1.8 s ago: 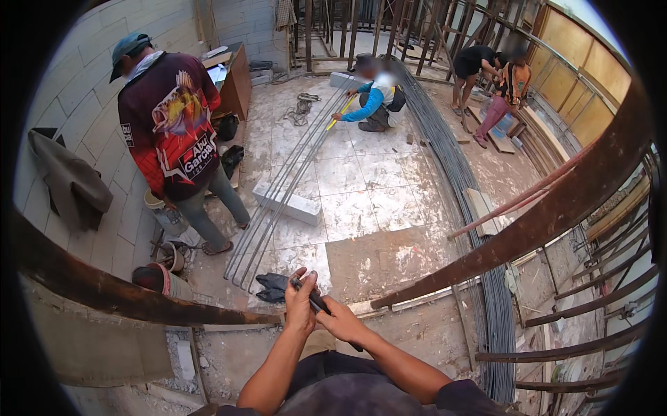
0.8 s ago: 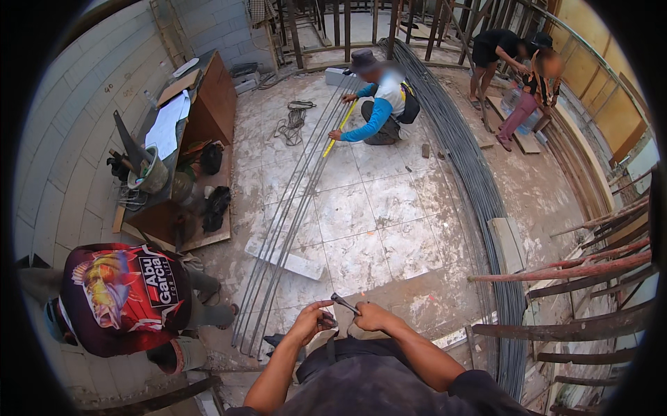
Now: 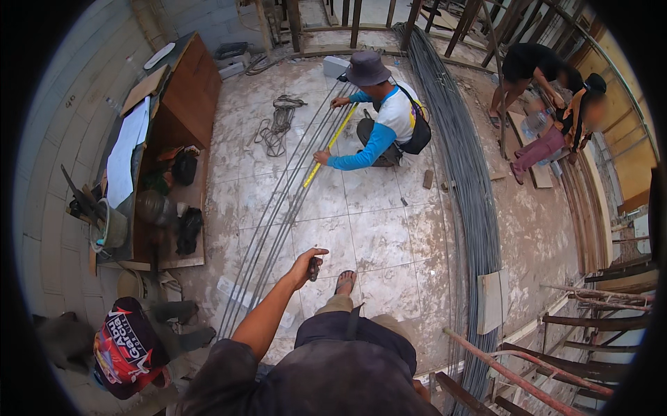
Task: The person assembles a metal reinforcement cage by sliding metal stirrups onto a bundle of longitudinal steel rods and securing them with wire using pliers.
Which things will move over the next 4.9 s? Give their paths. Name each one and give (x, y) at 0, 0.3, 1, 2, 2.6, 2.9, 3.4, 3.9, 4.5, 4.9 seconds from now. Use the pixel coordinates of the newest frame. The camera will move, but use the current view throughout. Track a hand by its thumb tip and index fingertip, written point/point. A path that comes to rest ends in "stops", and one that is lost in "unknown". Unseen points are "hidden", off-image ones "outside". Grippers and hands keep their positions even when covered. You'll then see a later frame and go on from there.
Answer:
black pliers: (404, 357) (435, 335) (468, 283) (491, 221) (495, 198) (505, 191) (497, 94) (450, 28) (420, 16) (411, 7)
left hand: (318, 251)/(328, 254) (319, 233)/(315, 239) (372, 201)/(366, 206) (424, 133)/(418, 138) (461, 100)/(456, 104) (474, 90)/(467, 90) (477, 63)/(478, 66) (444, 29)/(442, 28) (416, 18)/(412, 19) (416, 13)/(413, 10)
right hand: (404, 375)/(404, 377) (430, 332)/(426, 335) (465, 279)/(462, 283) (488, 216)/(484, 222) (495, 199)/(491, 204) (503, 193)/(501, 197) (492, 94)/(495, 96) (446, 28)/(447, 29) (418, 17)/(418, 19) (409, 8)/(410, 8)

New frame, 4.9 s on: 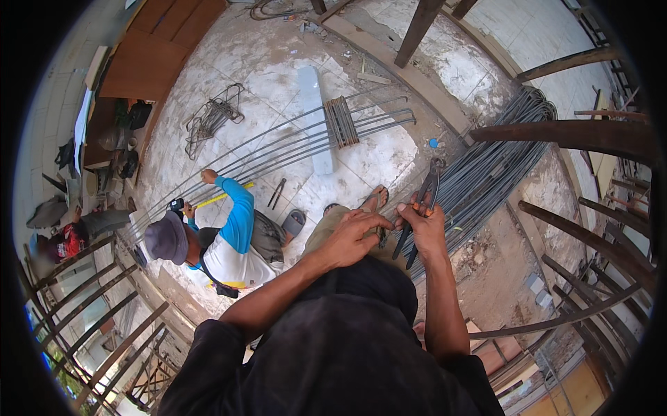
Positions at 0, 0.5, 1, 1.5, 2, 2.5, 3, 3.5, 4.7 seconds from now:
black pliers: (423, 202) (427, 144) (410, 71) (412, 46) (404, 30) (417, 23) (441, 15) (450, 60) (476, 105)
thin tie wire: hidden hidden (385, 105) (404, 82) (371, 102) (400, 58) (423, 58) (352, 143) (349, 182)
left hand: (372, 242)/(389, 225) (387, 159)/(388, 154) (385, 129)/(379, 130) (410, 91)/(417, 102) (329, 123)/(338, 120) (399, 79)/(393, 73) (423, 84)/(424, 97) (359, 147)/(357, 154) (360, 197)/(359, 196)
right hand: (401, 206)/(408, 204) (406, 136)/(416, 135) (389, 76)/(399, 71) (392, 54)/(398, 47) (395, 48)/(394, 36) (404, 34)/(406, 25) (421, 13)/(428, 8) (443, 69)/(452, 66) (476, 115)/(480, 118)

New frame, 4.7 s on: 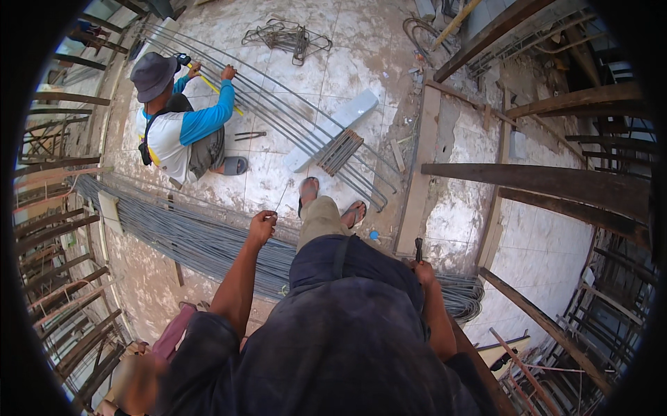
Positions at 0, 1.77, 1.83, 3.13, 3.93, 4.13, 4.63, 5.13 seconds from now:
black pliers: (419, 257) (410, 255) (410, 256) (408, 260) (407, 258) (407, 257) (414, 254) (397, 260)
thin tie wire: (281, 199) (285, 207) (286, 207) (286, 212) (291, 212) (291, 209) (297, 200) (285, 206)
left hand: (276, 216)/(276, 215) (284, 219)/(284, 217) (283, 221)/(284, 219) (284, 221)/(284, 220) (286, 219)/(286, 218) (290, 218)/(289, 217) (287, 217)/(287, 215) (279, 220)/(278, 220)
right hand: (411, 262)/(410, 266) (405, 259)/(405, 265) (404, 260)/(404, 266) (401, 265)/(403, 271) (400, 262)/(400, 270) (403, 262)/(403, 269) (399, 260)/(402, 267) (392, 264)/(394, 270)

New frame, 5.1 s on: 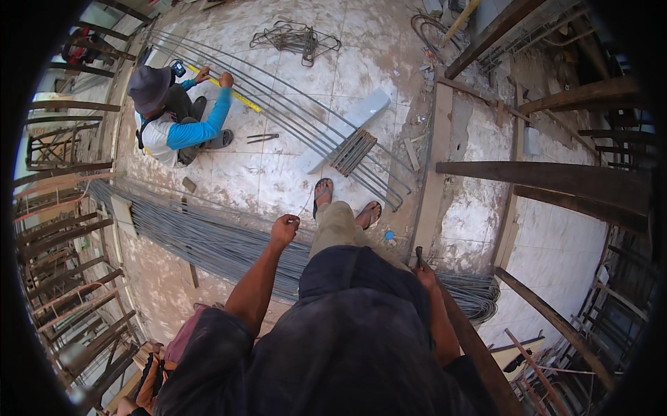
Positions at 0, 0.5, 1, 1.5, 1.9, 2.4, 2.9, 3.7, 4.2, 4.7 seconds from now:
black pliers: (419, 262) (416, 260) (418, 262) (408, 260) (384, 270) (378, 242) (388, 215) stops
thin tie wire: (305, 205) (305, 201) (305, 201) (273, 187) (287, 174) (286, 180) (292, 187) hidden hidden hidden
bundle of hooked steel rods: (283, 106) (283, 106) (283, 106) (283, 106) (283, 106) (283, 106) (283, 106) (283, 106) (347, 146) (344, 143)
left hand: (299, 220)/(298, 219) (298, 217)/(299, 216) (296, 217)/(297, 217) (266, 203)/(266, 203) (275, 189)/(276, 188) (277, 195)/(278, 194) (288, 197)/(287, 196) (330, 139)/(330, 130) (356, 136)/(356, 129) (361, 160)/(354, 130)
right hand: (413, 266)/(416, 272) (409, 265)/(412, 271) (409, 266)/(411, 271) (400, 254)/(398, 259) (381, 263)/(381, 269) (374, 244)/(377, 249) (383, 220)/(390, 221) (404, 180)/(396, 167) (414, 175)/(409, 155) (414, 175)/(410, 154)

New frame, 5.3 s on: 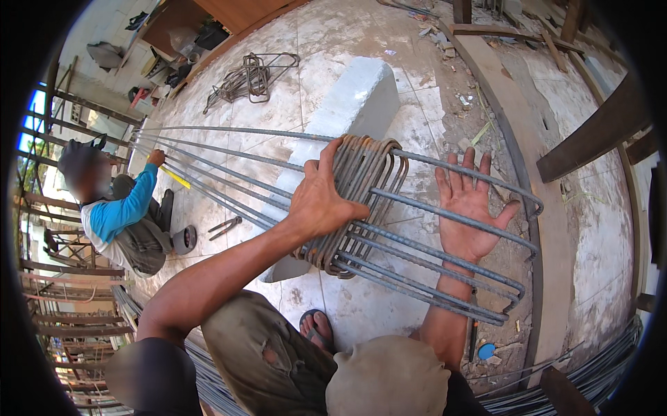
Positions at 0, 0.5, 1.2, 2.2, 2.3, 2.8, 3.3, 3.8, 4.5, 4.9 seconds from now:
stack of metal stirrups: (352, 203) (334, 190) (288, 177) (243, 163) (243, 163) (238, 159) (243, 163) (234, 171) (234, 171) (240, 166)
bundle of hooked steel rods: (307, 192) (303, 176) (319, 179) hidden hidden hidden (310, 182) (305, 184) hidden hidden
light grey concrete block: (333, 161) (333, 161) (333, 161) (333, 161) (333, 161) (333, 161) (333, 161) (312, 179) (316, 181) (319, 179)
left hand: (360, 212)/(332, 140) (339, 195)/(301, 109) (296, 172)/(260, 110) (240, 157)/(211, 120) (239, 158)/(210, 120) (233, 152)/(202, 117) (242, 159)/(224, 131) (276, 284)/(240, 245) (290, 280)/(254, 258) (233, 195)/(214, 183)
right hand: (525, 205)/(487, 153) (549, 190)/(497, 123) (549, 188)/(496, 123) unknown

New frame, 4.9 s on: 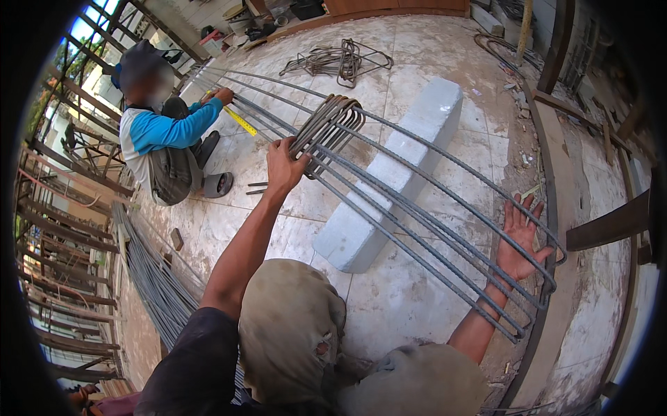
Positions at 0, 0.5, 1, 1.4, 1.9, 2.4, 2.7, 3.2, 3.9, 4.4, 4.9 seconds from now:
stack of metal stirrups: (326, 133) (324, 133) (335, 128) (336, 135) (337, 132) (330, 115) stops
pair of metal stirrups: hidden hidden hidden hidden hidden (366, 151) (360, 139) (366, 146) (366, 131) (374, 148) (395, 151)
bundle of hooked steel rods: hidden (369, 175) (373, 168) (396, 183) (395, 184) (394, 178) (394, 174) (394, 167) (393, 157) (396, 168) (400, 168)
left hand: (308, 156)/(293, 138) (313, 170)/(302, 168) (314, 146)/(305, 132) (324, 136)/(312, 130) (331, 123)/(332, 132) (360, 141)/(365, 150) (340, 125)/(348, 135) (355, 129)/(363, 140) (357, 114)/(372, 121) (372, 135)/(378, 143) (386, 152)/(395, 165)

